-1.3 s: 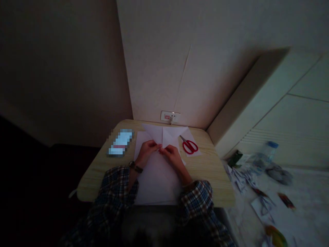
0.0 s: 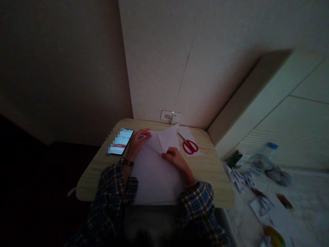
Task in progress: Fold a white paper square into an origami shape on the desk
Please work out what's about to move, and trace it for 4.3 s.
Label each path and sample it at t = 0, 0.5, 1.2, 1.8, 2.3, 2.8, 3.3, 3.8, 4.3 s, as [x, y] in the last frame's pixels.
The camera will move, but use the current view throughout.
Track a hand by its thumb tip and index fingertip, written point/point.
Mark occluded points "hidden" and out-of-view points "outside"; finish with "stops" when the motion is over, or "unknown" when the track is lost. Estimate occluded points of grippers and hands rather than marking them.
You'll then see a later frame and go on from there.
folded white paper triangle: [162, 141] [159, 142] [159, 144] [160, 147] [160, 151] [159, 158] [160, 163] [160, 168] [161, 168]
left hand: [151, 135]/[150, 130] [157, 141]/[158, 141] [159, 142]/[158, 142] [161, 145]/[160, 145] [162, 148]/[162, 148] [162, 151]/[160, 153] [164, 156]/[162, 158] [165, 160]/[161, 163] [165, 159]/[164, 161]
right hand: [163, 154]/[164, 158] [170, 146]/[172, 153] [174, 142]/[172, 149] [173, 143]/[172, 149] [170, 146]/[171, 149] [167, 149]/[169, 151] [166, 148]/[166, 150] [167, 146]/[170, 150] [172, 143]/[172, 149]

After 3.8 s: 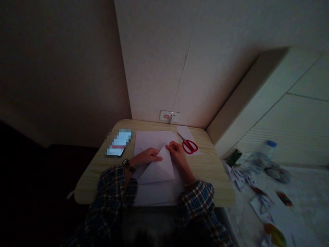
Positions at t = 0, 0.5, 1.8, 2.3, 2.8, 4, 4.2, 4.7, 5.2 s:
folded white paper triangle: [160, 168] [160, 168] [160, 144] [159, 143] [159, 142] [159, 140] [160, 139] [158, 138] [161, 143]
left hand: [164, 161]/[161, 163] [164, 159]/[163, 162] [158, 143]/[154, 148] [156, 142]/[152, 146] [157, 141]/[155, 144] [158, 141]/[155, 144] [158, 141]/[153, 146] [155, 139]/[150, 145] [161, 144]/[155, 148]
right hand: [167, 146]/[169, 150] [171, 144]/[172, 149] [171, 143]/[170, 147] [168, 144]/[169, 147] [168, 145]/[170, 149] [165, 146]/[166, 150] [165, 146]/[168, 151] [165, 146]/[168, 157] [166, 146]/[166, 148]

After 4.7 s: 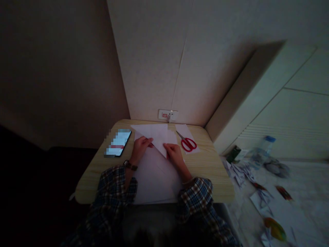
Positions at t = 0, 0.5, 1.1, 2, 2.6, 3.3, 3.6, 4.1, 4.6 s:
folded white paper triangle: [157, 137] [159, 141] [160, 144] [160, 145] [159, 142] [159, 142] [158, 141] [158, 144] [160, 141]
left hand: [153, 138]/[149, 143] [159, 143]/[154, 147] [159, 144]/[158, 146] [158, 145]/[154, 149] [157, 142]/[152, 146] [157, 142]/[153, 146] [156, 141]/[153, 144] [156, 141]/[156, 138] [155, 141]/[155, 140]
right hand: [164, 144]/[167, 155] [165, 144]/[164, 147] [170, 141]/[170, 148] [170, 141]/[170, 147] [171, 140]/[171, 146] [172, 140]/[172, 147] [172, 140]/[171, 145] [173, 145]/[168, 140] [175, 141]/[175, 145]

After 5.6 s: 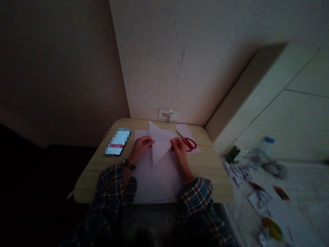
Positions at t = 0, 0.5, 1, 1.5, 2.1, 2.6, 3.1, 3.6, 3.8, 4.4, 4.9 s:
folded white paper triangle: [160, 142] [161, 143] [160, 152] [159, 157] [160, 157] [160, 159] [159, 147] [159, 144] [160, 146] [162, 148] [162, 150]
left hand: [155, 141]/[152, 144] [156, 142]/[154, 142] [157, 140]/[162, 145] [161, 148]/[160, 151] [161, 146]/[159, 152] [161, 148]/[157, 154] [158, 145]/[157, 144] [154, 140]/[157, 139] [157, 142]/[160, 141] [161, 143]/[162, 146] [160, 144]/[162, 147]
right hand: [172, 140]/[171, 143] [173, 140]/[171, 140] [173, 143]/[168, 142] [167, 143]/[167, 142] [169, 142]/[169, 146] [167, 142]/[168, 147] [173, 140]/[173, 143] [166, 144]/[164, 147] [165, 144]/[163, 148] [169, 143]/[166, 148] [167, 143]/[167, 146]

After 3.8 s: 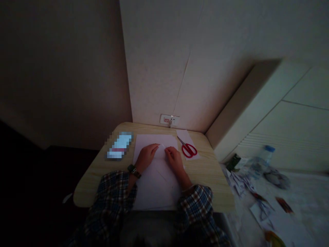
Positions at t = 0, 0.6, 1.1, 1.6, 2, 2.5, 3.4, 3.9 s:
folded white paper triangle: [160, 152] [162, 153] [162, 155] [164, 154] [165, 154] [165, 152] [165, 144] [166, 142]
left hand: [158, 147]/[161, 146] [161, 149]/[163, 152] [161, 150]/[162, 152] [162, 152]/[163, 152] [164, 154]/[164, 154] [164, 153]/[162, 156] [158, 146]/[156, 147] [159, 146]/[159, 149]
right hand: [166, 150]/[163, 153] [169, 149]/[166, 153] [167, 148]/[168, 152] [170, 148]/[168, 150] [171, 148]/[169, 151] [170, 147]/[169, 152] [172, 146]/[170, 150] [169, 147]/[169, 153]

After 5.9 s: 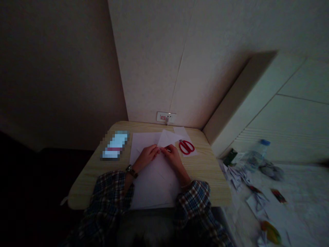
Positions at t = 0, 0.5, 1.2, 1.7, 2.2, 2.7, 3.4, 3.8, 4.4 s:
left hand: [160, 147]/[158, 154] [161, 149]/[161, 154] [160, 148]/[159, 152] [161, 150]/[160, 148] [159, 148]/[157, 148] [158, 146]/[153, 143] [161, 147]/[160, 148] [161, 147]/[160, 150] [159, 147]/[159, 145]
right hand: [161, 148]/[164, 151] [163, 147]/[165, 150] [163, 146]/[166, 150] [162, 147]/[165, 150] [169, 143]/[170, 148] [163, 146]/[165, 149] [166, 145]/[167, 140] [168, 143]/[168, 146] [170, 144]/[168, 137]

